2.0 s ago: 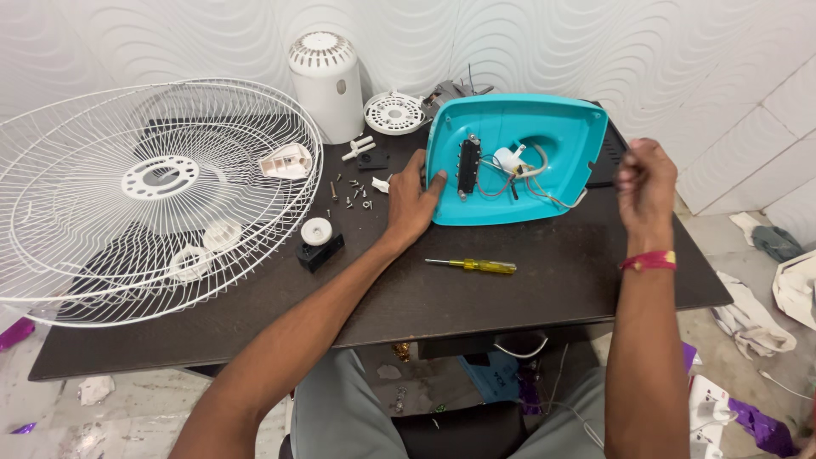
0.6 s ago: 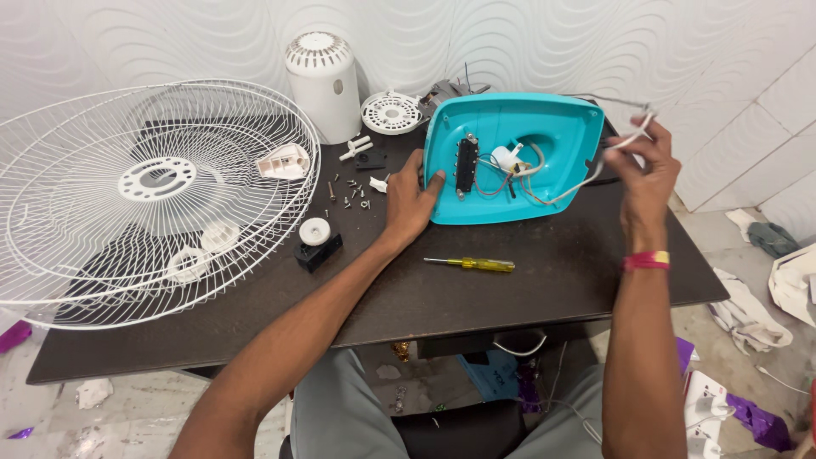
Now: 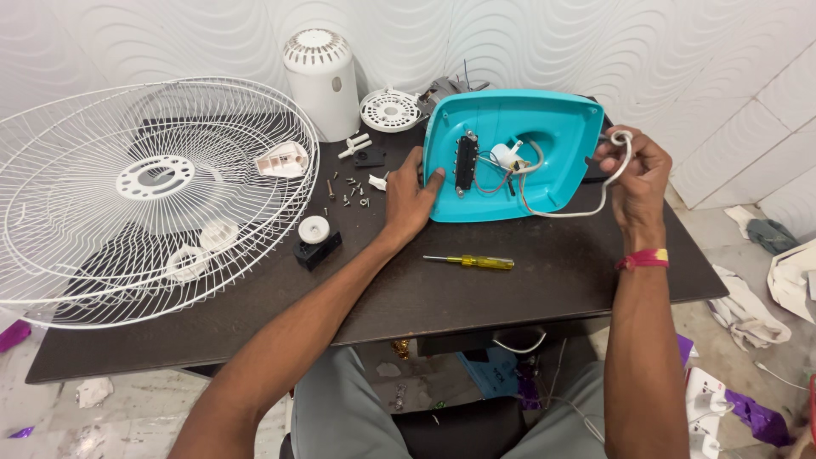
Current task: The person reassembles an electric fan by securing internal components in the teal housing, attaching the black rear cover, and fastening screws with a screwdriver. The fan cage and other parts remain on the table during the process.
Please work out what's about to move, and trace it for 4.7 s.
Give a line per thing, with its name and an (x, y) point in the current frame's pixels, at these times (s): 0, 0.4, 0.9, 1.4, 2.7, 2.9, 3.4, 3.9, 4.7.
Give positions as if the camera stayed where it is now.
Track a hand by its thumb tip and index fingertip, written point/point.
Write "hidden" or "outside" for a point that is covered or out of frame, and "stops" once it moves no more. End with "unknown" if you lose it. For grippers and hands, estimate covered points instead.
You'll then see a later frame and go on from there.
white power cord: (602, 199) (591, 213) (559, 215) (565, 217) (560, 210) (554, 213) (542, 175) (543, 186) (545, 183)
left hand: (442, 171)/(434, 167) (441, 171)/(433, 165) (438, 170)/(428, 165) (443, 172)/(435, 165) (444, 174)/(437, 167) (446, 173)/(439, 164) (448, 177)/(443, 164) (452, 184)/(441, 171) (458, 186)/(442, 168)
right hand: (599, 157)/(615, 154) (600, 153)/(608, 148) (592, 175)/(598, 160) (600, 163)/(598, 162) (574, 211)/(574, 211) (561, 207)/(557, 207) (547, 174)/(546, 170) (549, 198)/(560, 203) (580, 195)/(590, 187)

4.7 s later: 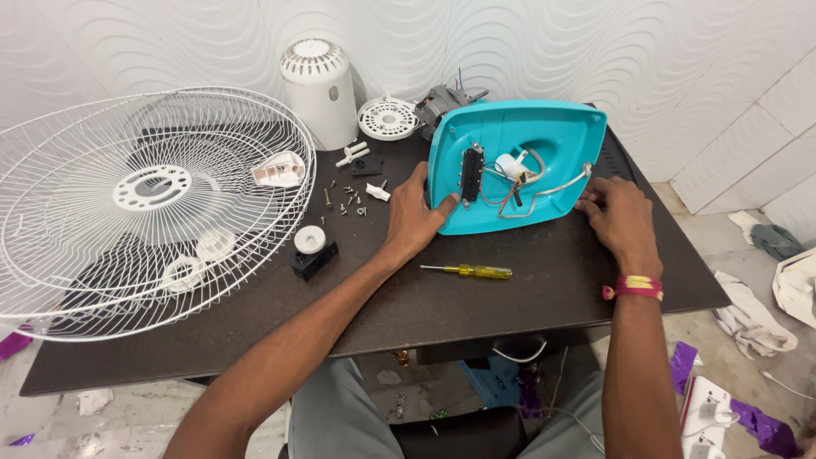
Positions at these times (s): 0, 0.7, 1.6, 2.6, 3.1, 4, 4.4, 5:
black plastic cover plate: (612, 162) (700, 165) (593, 172) (531, 172) (528, 171) (513, 175) (509, 179) (509, 169)
left hand: (455, 197)/(440, 178) (455, 195)/(436, 173) (433, 170)/(432, 169) (444, 178)/(433, 171) (442, 177)/(428, 170) (435, 174)/(422, 180) (435, 168)/(421, 160) (433, 165)/(416, 165)
right hand: (579, 205)/(590, 197) (761, 203)/(752, 212) (685, 170)/(671, 169) (619, 145)/(621, 145) (596, 162)/(619, 130) (588, 169)/(607, 140) (586, 172)/(601, 149) (587, 168)/(601, 148)

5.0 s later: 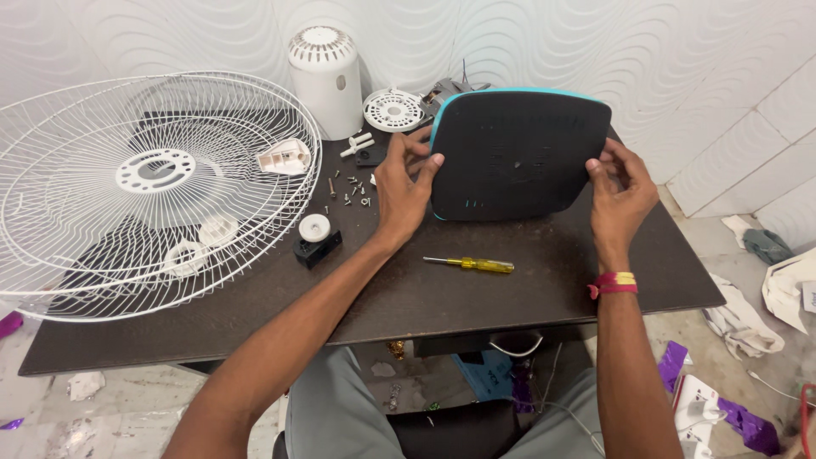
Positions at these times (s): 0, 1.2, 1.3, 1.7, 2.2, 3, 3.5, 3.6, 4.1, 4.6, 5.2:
black plastic cover plate: (519, 156) (512, 157) (512, 158) (513, 157) (516, 159) (551, 169) (714, 209) (712, 212) (710, 203) (599, 259) (579, 244)
left hand: (439, 154)/(422, 154) (457, 165)/(430, 131) (457, 165)/(432, 132) (455, 164)/(430, 132) (457, 166)/(431, 130) (440, 153)/(442, 150) (464, 182)/(437, 138) (454, 178)/(423, 135) (484, 246)/(507, 198) (484, 243)/(495, 188) (451, 170)/(425, 131)
right hand: (591, 161)/(605, 143) (587, 155)/(599, 141) (582, 151)/(596, 140) (591, 150)/(578, 136) (587, 151)/(591, 144) (646, 168)/(640, 159) (672, 217)/(669, 214) (671, 216)/(672, 212) (671, 201)/(664, 190) (642, 176)/(617, 187) (665, 175)/(616, 178)

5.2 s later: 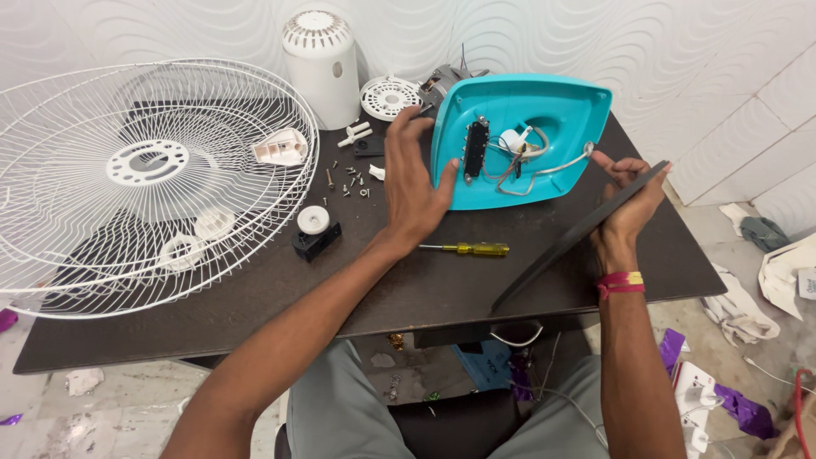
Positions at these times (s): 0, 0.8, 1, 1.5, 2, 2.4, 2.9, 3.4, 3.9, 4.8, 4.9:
black plastic cover plate: (583, 236) (549, 239) (552, 237) (570, 199) (576, 182) (551, 141) (533, 145) (527, 142) (521, 145) (529, 144) (531, 143)
left hand: (453, 161)/(426, 120) (452, 172)/(440, 142) (459, 168)/(444, 144) (444, 147)/(444, 164) (491, 204)/(485, 191) (462, 161)/(455, 148) (450, 166)/(442, 139) (450, 159)/(423, 142) (453, 154)/(438, 131) (467, 159)/(436, 100) (467, 157)/(436, 100)
right hand: (672, 165)/(622, 168) (638, 157)/(598, 154) (645, 157)/(605, 152) (693, 169)/(640, 176) (708, 170)/(662, 195) (613, 147)/(647, 121) (584, 145)/(626, 113) (579, 149)/(615, 115) (572, 152)/(610, 113) (586, 148)/(610, 125) (588, 146)/(612, 126)

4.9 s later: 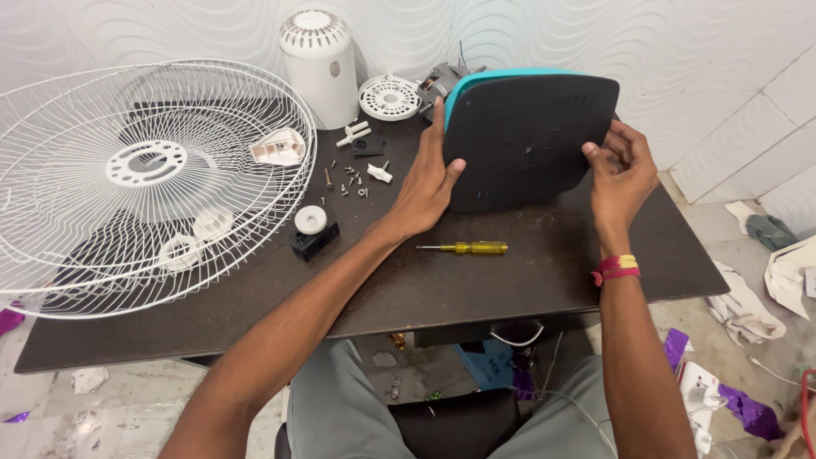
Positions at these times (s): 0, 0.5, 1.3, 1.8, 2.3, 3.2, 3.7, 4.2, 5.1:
teal fan base housing: (527, 135) (515, 140) (520, 148) (525, 151) (523, 152) (526, 156) (525, 154) (527, 151) (545, 158)
black plastic cover plate: (529, 142) (516, 143) (524, 156) (526, 159) (524, 161) (526, 164) (524, 162) (528, 155) (547, 165)
left hand: (464, 156)/(433, 99) (446, 149)/(424, 104) (451, 162)/(443, 123) (458, 161)/(445, 133) (463, 162)/(448, 151) (467, 187)/(453, 156) (452, 214)/(448, 162) (464, 215)/(446, 160) (474, 171)/(464, 157)
right hand: (587, 144)/(611, 123) (578, 151)/(601, 131) (620, 145)/(601, 127) (621, 150)/(605, 123) (615, 153)/(602, 121) (597, 153)/(590, 135) (551, 222)/(593, 140) (556, 206)/(602, 136) (660, 146)/(625, 155)

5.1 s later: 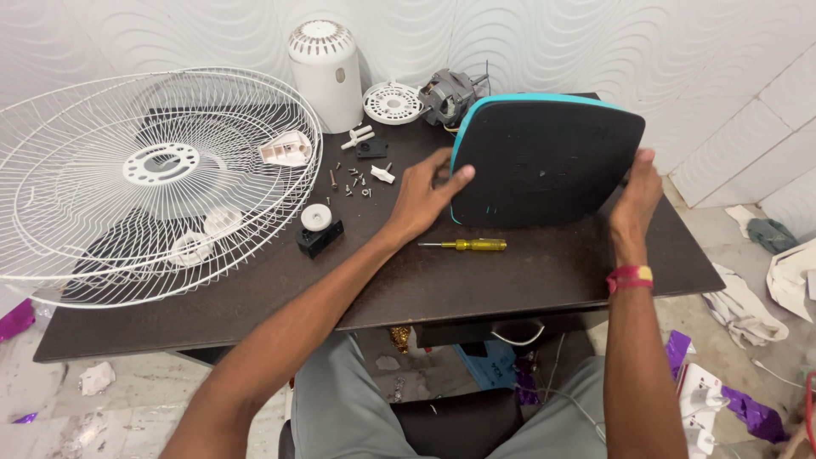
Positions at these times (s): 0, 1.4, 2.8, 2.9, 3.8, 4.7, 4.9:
left hand: (474, 170)/(465, 157) (497, 148)/(461, 111) (497, 187)/(474, 119) (496, 195)/(482, 135) (373, 159)/(369, 146) (373, 192)/(364, 181) (373, 193)/(364, 183)
right hand: (653, 146)/(620, 156) (635, 134)/(630, 140) (644, 145)/(620, 164) (646, 140)/(623, 175) stops

